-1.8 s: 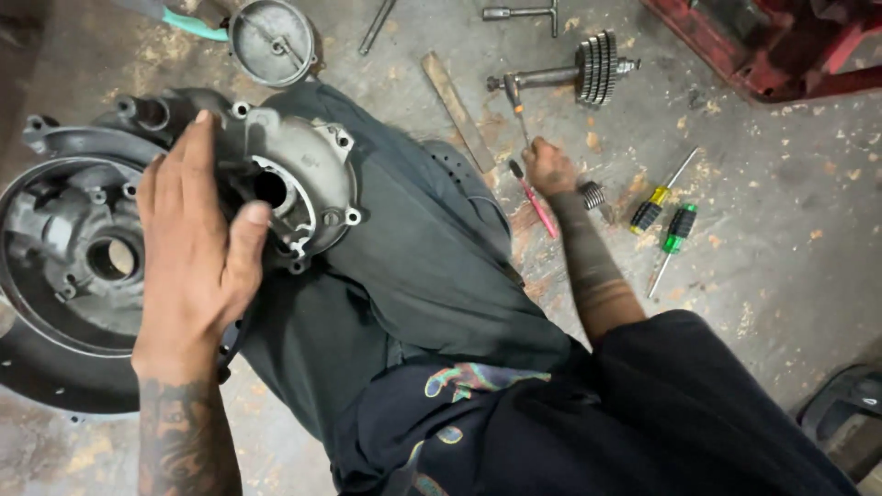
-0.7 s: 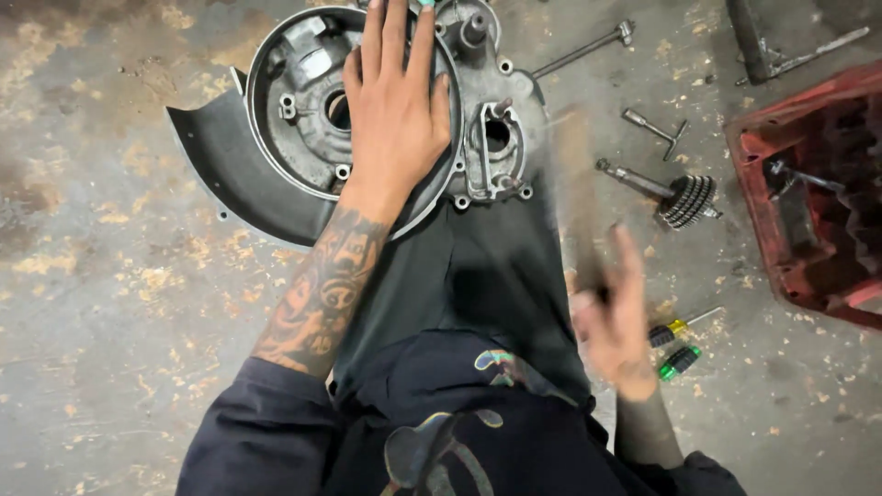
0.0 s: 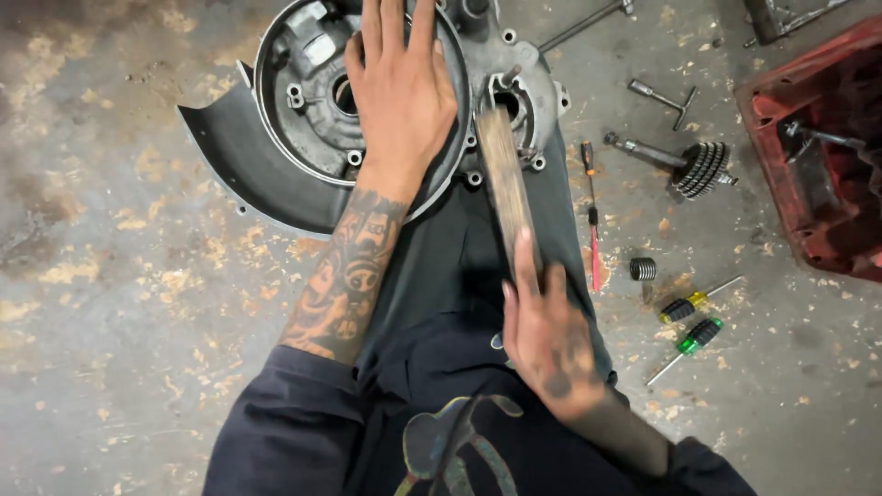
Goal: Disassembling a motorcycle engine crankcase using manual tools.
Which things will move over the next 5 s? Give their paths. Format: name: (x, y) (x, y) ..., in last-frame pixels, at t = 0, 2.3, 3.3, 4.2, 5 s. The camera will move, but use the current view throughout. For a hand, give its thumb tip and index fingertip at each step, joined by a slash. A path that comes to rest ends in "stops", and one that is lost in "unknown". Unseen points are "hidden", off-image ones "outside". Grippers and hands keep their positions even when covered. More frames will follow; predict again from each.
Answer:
flat wooden stick: (507, 196) (464, 129) (566, 265) (502, 148) (525, 118)
right hand: (507, 277)/(522, 220) (498, 238)/(513, 174) (607, 351)/(607, 274) (538, 218)/(555, 158) (512, 224)/(545, 165)

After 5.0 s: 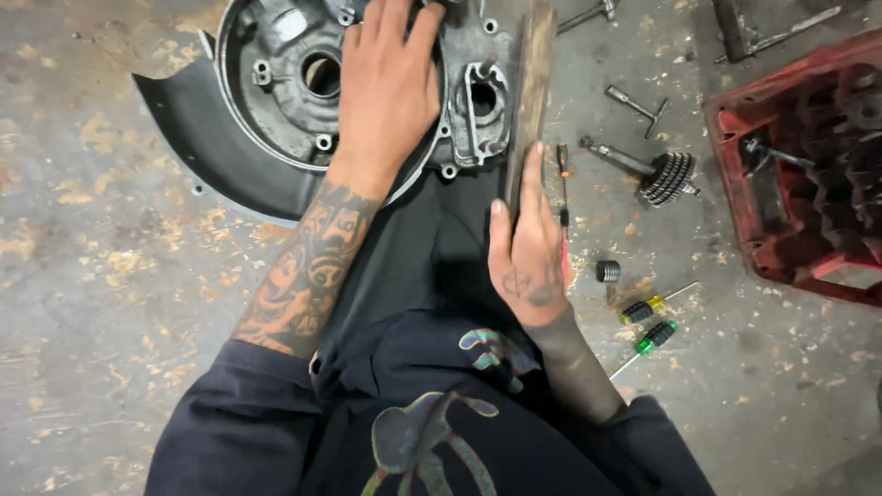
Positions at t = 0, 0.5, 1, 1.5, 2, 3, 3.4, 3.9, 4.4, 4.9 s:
grey metal engine crankcase: (347, 90) (345, 88) (341, 79) (331, 88) (333, 71) (384, 61) (410, 47) (455, 49) (425, 50) (388, 68)
flat wooden stick: (531, 110) (523, 159) (529, 213) (537, 238) (446, 111) (640, 186) (600, 147) (572, 153) (585, 117) (571, 138)
left hand: (427, 58)/(435, 9) (429, 54)/(437, 7) (427, 49)/outside (405, 49)/outside (376, 33)/outside (467, 63)/(492, 12) (485, 80)/outside (489, 59)/outside (480, 71)/outside (481, 91)/(506, 7)
right hand: (494, 222)/(531, 165) (491, 250)/(530, 179) (520, 297)/(544, 219) (550, 315)/(561, 238) (442, 221)/(469, 145) (605, 266)/(641, 213) (591, 190)/(606, 155) (587, 184)/(600, 179) (595, 162)/(614, 149) (561, 180)/(565, 174)

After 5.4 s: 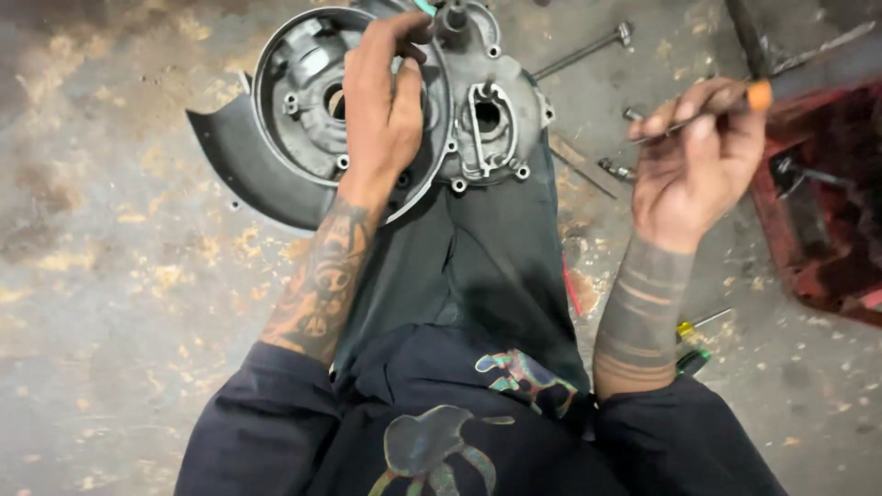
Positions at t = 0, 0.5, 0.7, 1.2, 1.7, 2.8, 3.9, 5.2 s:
grey metal engine crankcase: (369, 113) (354, 114) (355, 111) (354, 108) (357, 112) (355, 106) (355, 102) (355, 124)
orange and black screwdriver: (710, 107) (573, 181) (575, 188) (517, 231) (511, 235) (487, 229) (509, 225) (699, 207)
left hand: (415, 72)/(429, 21) (405, 74)/(415, 32) (409, 73)/(420, 28) (415, 76)/(425, 30) (417, 80)/(427, 35) (429, 85)/(441, 43) (391, 66)/(410, 24) (472, 115)/(474, 75)
right hand: (691, 120)/(711, 102) (517, 167)/(536, 164) (525, 168)/(546, 171) (481, 183)/(465, 173) (469, 189)/(460, 175) (457, 194)/(446, 172) (468, 187)/(452, 169) (651, 191)/(627, 193)

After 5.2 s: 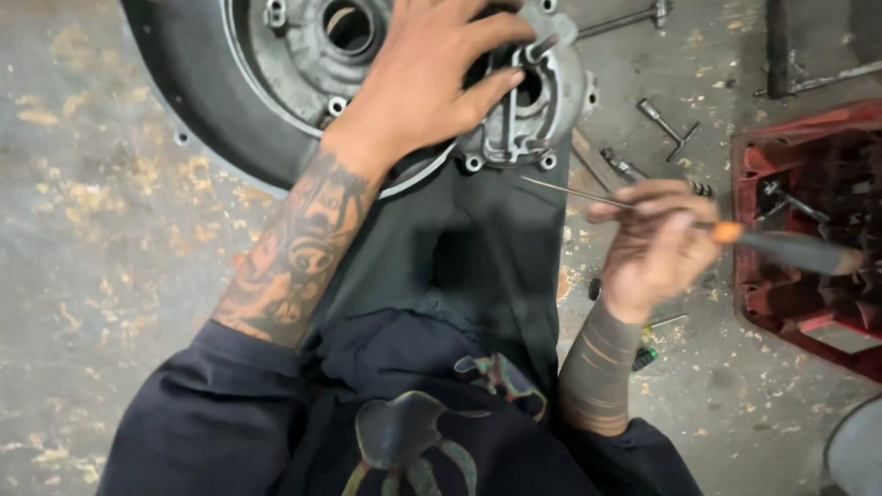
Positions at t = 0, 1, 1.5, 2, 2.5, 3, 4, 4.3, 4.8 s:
grey metal engine crankcase: (369, 62) (355, 82) (353, 75) (354, 73) (352, 73) (353, 70) (365, 61) (352, 70) (356, 68)
orange and black screwdriver: (717, 230) (706, 239) (738, 172) (727, 123) (737, 74) (717, 58) outside outside (605, 32)
left hand: (513, 81)/(527, 32) (489, 68)/(505, 43) (489, 66)/(506, 40) (490, 62)/(507, 36) (490, 61)/(508, 35) (489, 63)/(506, 39) (411, 17)/outside (413, 25)/outside (445, 45)/outside
right hand: (691, 210)/(660, 206) (663, 205)/(649, 202) (691, 157)/(666, 156) (690, 115)/(663, 120) (704, 77)/(671, 90) (689, 59)/(656, 76) outside/(555, 3) outside/(558, 12) outside/(558, 24)

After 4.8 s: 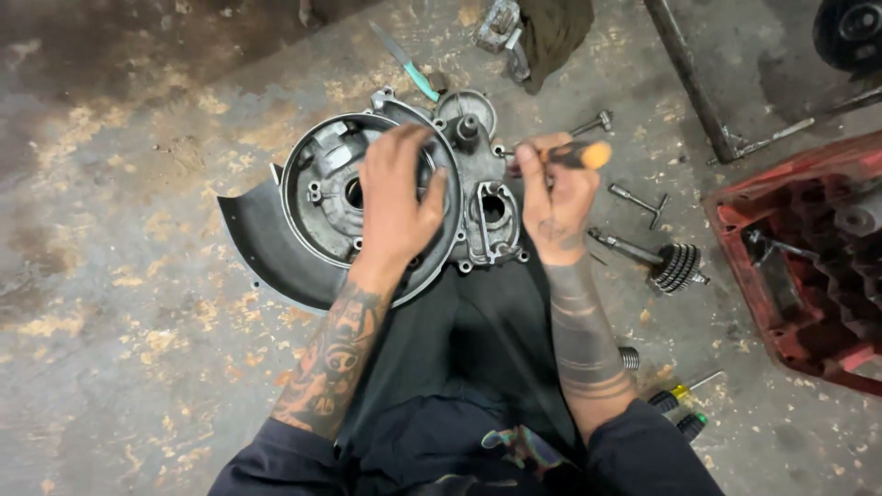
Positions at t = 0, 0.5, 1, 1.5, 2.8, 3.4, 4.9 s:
grey metal engine crankcase: (380, 200) (386, 197) (389, 210) (398, 210) (392, 206) (390, 208) (395, 223)
orange and black screwdriver: (551, 158) (639, 146) (488, 55) (466, 57) (478, 74) (477, 79) (495, 121)
left hand: (442, 177)/(434, 131) (413, 163)/(399, 113) (378, 173)/(351, 127) (412, 182)/(394, 134) (434, 188)/(427, 142) (433, 189)/(428, 144) (384, 239)/(343, 189)
right hand: (527, 142)/(519, 156) (597, 125)/(569, 128) (468, 69)/(456, 83) (451, 77)/(455, 87) (457, 87)/(457, 82) (454, 87)/(452, 99) (460, 124)/(453, 128)

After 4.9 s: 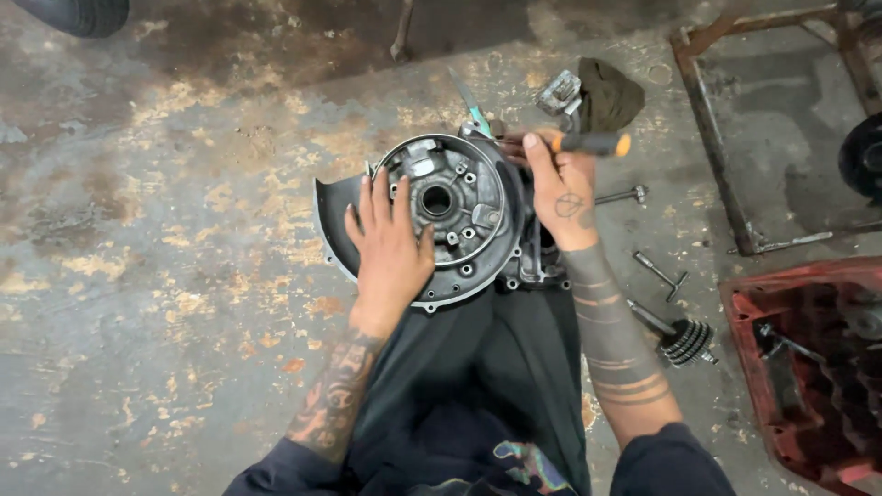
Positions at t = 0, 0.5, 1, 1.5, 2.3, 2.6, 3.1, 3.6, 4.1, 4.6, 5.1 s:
orange and black screwdriver: (557, 142) (576, 174) (549, 166) (562, 170) (556, 177) (558, 176) (593, 154) (561, 137) (511, 151) (524, 132) (507, 141)
left hand: (429, 234)/(405, 180) (435, 229)/(431, 183) (438, 228)/(432, 181) (436, 227)/(432, 182) (434, 228)/(431, 182) (435, 227)/(430, 181) (398, 211)/(350, 163) (421, 218)/(399, 165) (421, 218)/(404, 165) (420, 227)/(419, 170) (418, 228)/(420, 171)
right hand: (526, 138)/(516, 143) (542, 152)/(524, 157) (528, 147)/(510, 147) (536, 149)/(518, 155) (531, 154)/(512, 161) (533, 155)/(513, 160) (561, 140)/(540, 148) (537, 134)/(526, 152) (493, 156)/(491, 158) (494, 142)/(491, 151) (491, 149)/(492, 160)

